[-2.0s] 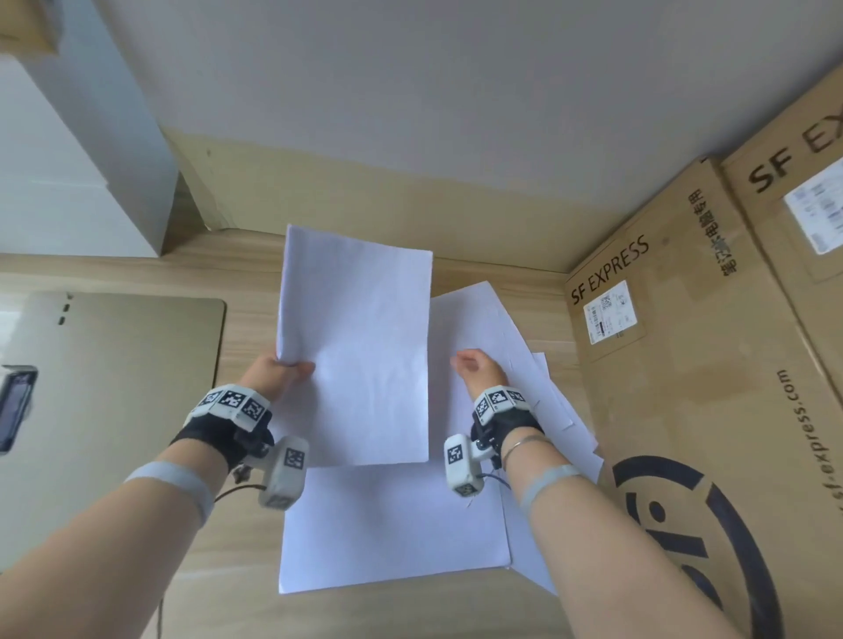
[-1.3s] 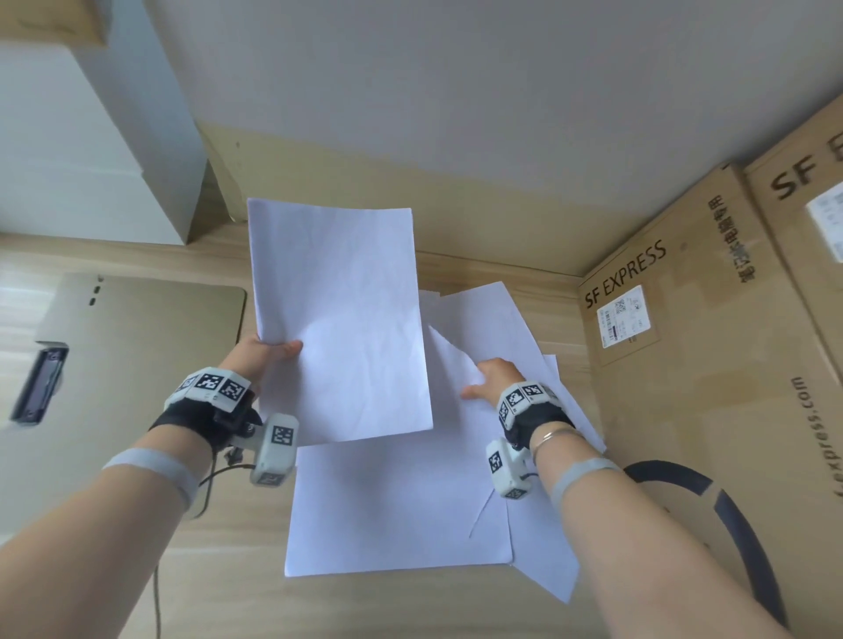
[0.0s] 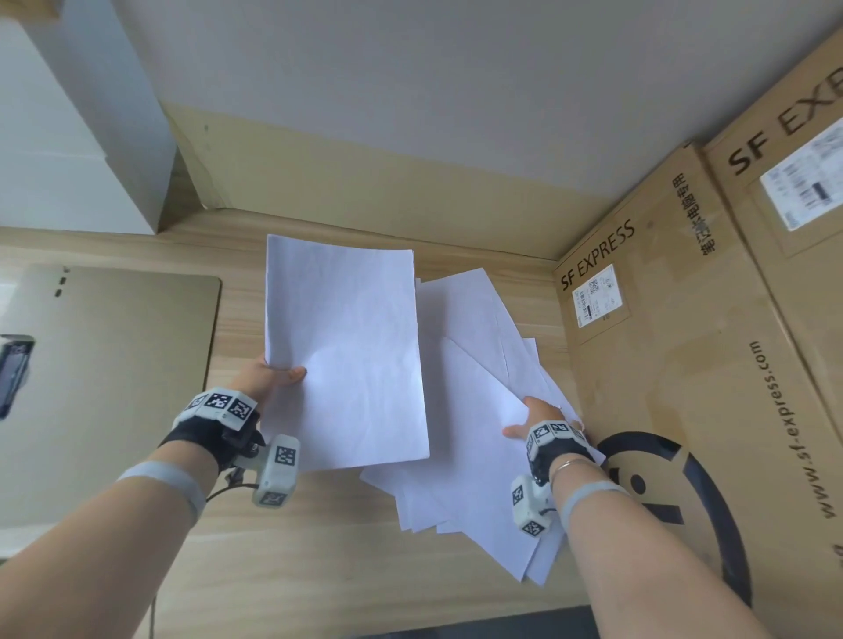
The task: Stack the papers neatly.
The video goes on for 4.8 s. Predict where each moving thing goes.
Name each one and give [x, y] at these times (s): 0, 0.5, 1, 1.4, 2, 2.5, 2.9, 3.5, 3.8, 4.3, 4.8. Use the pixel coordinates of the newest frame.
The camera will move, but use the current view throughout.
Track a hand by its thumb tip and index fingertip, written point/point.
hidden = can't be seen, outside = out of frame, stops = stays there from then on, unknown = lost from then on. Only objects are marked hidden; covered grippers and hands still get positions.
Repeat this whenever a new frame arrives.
stack of white paper: [345, 353] [337, 346] [321, 338] [370, 343] [356, 351] [366, 348] [365, 349] [371, 364] [368, 368] [356, 356] [388, 340]
loose white paper sheets: [472, 448] [489, 367] [450, 329] hidden hidden hidden hidden hidden hidden hidden hidden
loose white paper sheets: [477, 323] [477, 323] [477, 323] [477, 323] [477, 323] [476, 361] [476, 360] [490, 389] [493, 393] [488, 337] hidden
left hand: [305, 376]/[301, 367] [296, 370]/[288, 372] [287, 362]/[278, 361] [312, 360]/[327, 364] [305, 366]/[304, 351] [321, 360]/[318, 343] [322, 361]/[318, 346] [328, 373]/[326, 360] [323, 375]/[323, 363] [319, 368]/[316, 356] [324, 328]/[321, 327]
right hand: [504, 432]/[521, 412] [560, 365]/[552, 356] [508, 346]/[502, 342] [417, 371]/[425, 351] [464, 404]/[500, 372] [489, 371]/[513, 366] [506, 370]/[517, 360] [518, 410]/[536, 393] [545, 395]/[548, 379] [538, 364]/[535, 356] [444, 371]/[448, 355]

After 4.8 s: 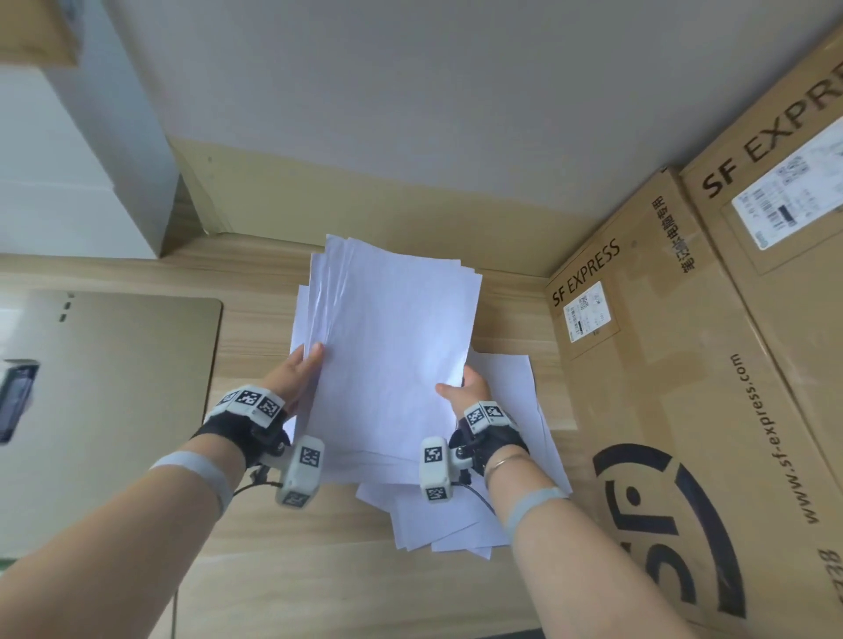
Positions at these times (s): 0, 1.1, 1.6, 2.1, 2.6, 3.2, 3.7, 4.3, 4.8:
stack of white paper: [386, 358] [404, 315] [412, 330] [377, 370] [330, 375] [299, 365] [266, 371] [268, 369] [284, 376]
loose white paper sheets: hidden hidden hidden hidden [438, 426] [403, 377] [370, 373] [375, 373] [469, 313]
left hand: [324, 347]/[320, 347] [350, 235]/[343, 232] [349, 348]/[352, 327] [332, 387]/[331, 374] [287, 395]/[288, 388] [254, 384]/[260, 367] [222, 390]/[226, 374] [223, 388]/[227, 374] [237, 397]/[239, 389]
right hand: [440, 387]/[444, 371] [441, 332]/[453, 322] [434, 360]/[457, 353] [423, 377]/[425, 373] [456, 433]/[488, 408] [408, 380]/[431, 371] [370, 402]/[393, 388] [388, 392]/[405, 355] [509, 343]/[511, 366]

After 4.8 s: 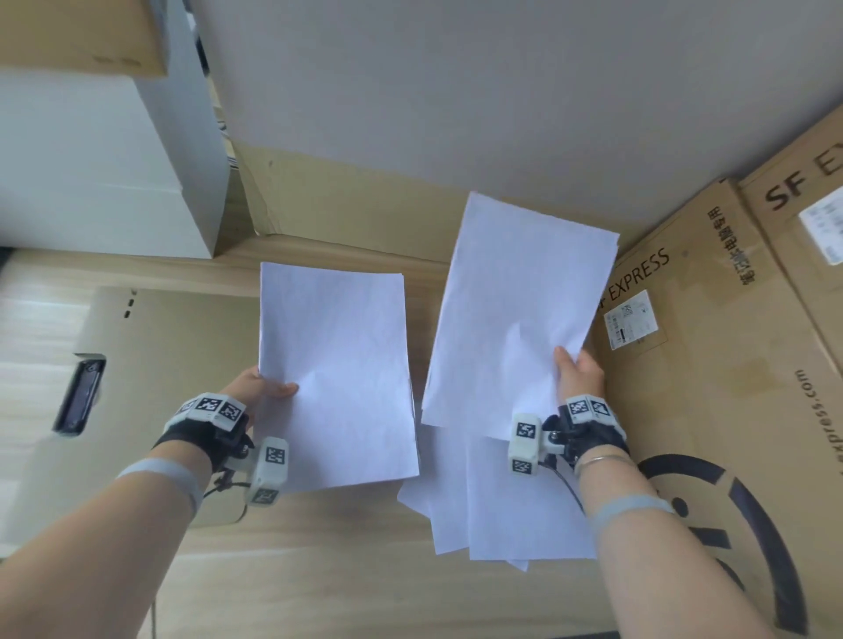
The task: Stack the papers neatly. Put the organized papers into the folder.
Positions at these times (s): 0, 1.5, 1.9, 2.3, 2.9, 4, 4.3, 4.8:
stack of white paper: [337, 377] [382, 395] [378, 393] [374, 396] [381, 383] [374, 386] [425, 381] [446, 290]
loose white paper sheets: [507, 498] [510, 451] [504, 454] [491, 455] [501, 415] [546, 341] hidden hidden
left hand: [293, 396]/[295, 388] [337, 403]/[331, 379] [331, 401]/[327, 373] [326, 405]/[324, 386] [337, 392]/[331, 369] [331, 393]/[328, 374] [359, 395]/[368, 372] [369, 334]/[366, 300]
right hand: [558, 350]/[558, 373] [535, 467]/[575, 441] [533, 428]/[545, 416] [499, 427]/[488, 395] [523, 410]/[540, 410] [589, 357]/[593, 344] [480, 380]/[491, 376] [498, 337]/[503, 327]

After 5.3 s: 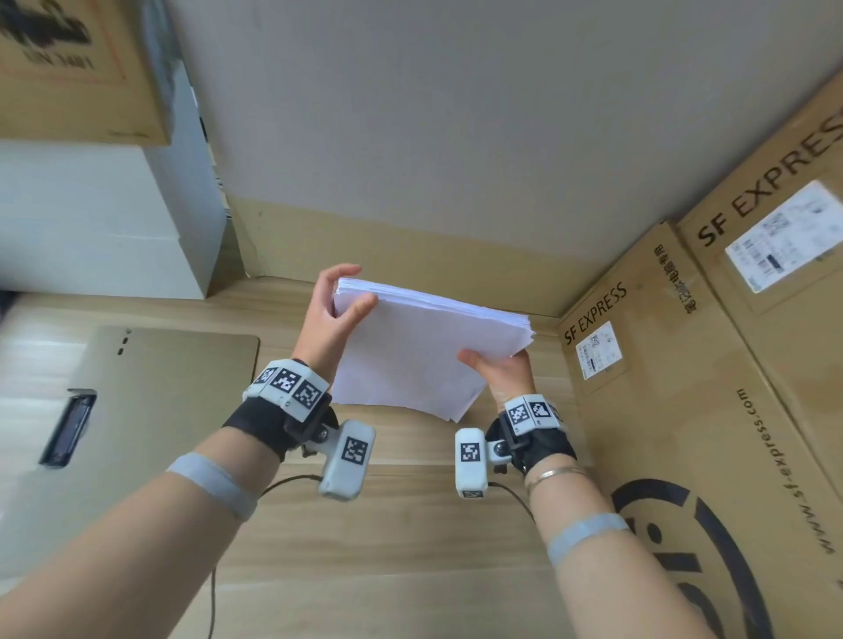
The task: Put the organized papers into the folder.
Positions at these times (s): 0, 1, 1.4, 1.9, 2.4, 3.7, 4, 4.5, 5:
stack of white paper: [421, 345] [424, 349] [419, 351] [412, 360] [376, 393] [454, 424] [470, 431] [481, 413] [424, 426]
olive-brown clip folder: [145, 428] [145, 428] [145, 428] [145, 428] [145, 428] [354, 415] [359, 415] [360, 401] [242, 408]
left hand: [378, 291]/[367, 269] [381, 350]/[390, 332] [373, 353]/[371, 331] [364, 373]/[356, 356] [327, 401]/[327, 387] [325, 458]/[331, 416] [319, 529]/[356, 448] [287, 503]/[330, 430] [222, 506]/[214, 500]
right hand: [459, 355]/[475, 328] [498, 299]/[514, 278] [450, 369]/[462, 355] [433, 392]/[450, 379] [419, 409]/[427, 407] [488, 450]/[494, 447] [500, 465]/[505, 464] [506, 452]/[508, 450] [457, 452]/[463, 453]

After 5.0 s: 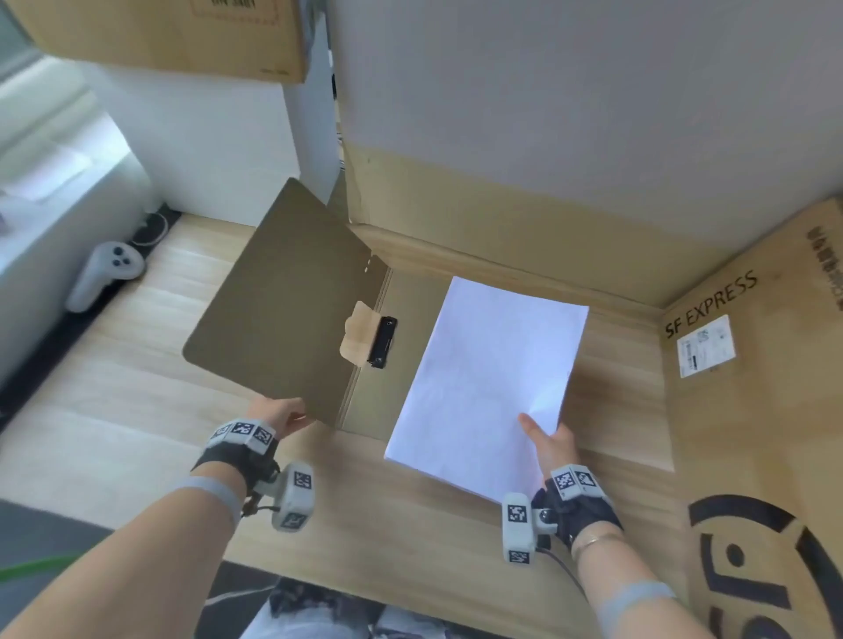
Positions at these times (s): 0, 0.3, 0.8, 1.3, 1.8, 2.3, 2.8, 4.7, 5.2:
stack of white paper: [490, 385] [470, 386] [463, 359] [443, 352] [433, 355] [434, 356] [443, 375] [398, 358] hidden
olive-brown clip folder: [329, 329] [318, 316] [318, 316] [318, 316] [318, 316] [318, 316] [318, 316] [457, 364] [456, 381]
left hand: [302, 408]/[297, 403] [321, 413]/[324, 433] [392, 344]/[374, 329] [380, 333]/[380, 318] [376, 330]/[384, 321] [388, 336]/[390, 318] [392, 361]/[395, 342] [503, 401]/[512, 396] [408, 363]/[405, 331]
right hand: [519, 416]/[525, 420] [502, 412]/[509, 414] [494, 383]/[503, 384] [471, 371]/[484, 377] [468, 372]/[476, 372] [466, 373]/[477, 374] [499, 391]/[513, 385] [552, 419]/[546, 418] [511, 404]/[512, 401]

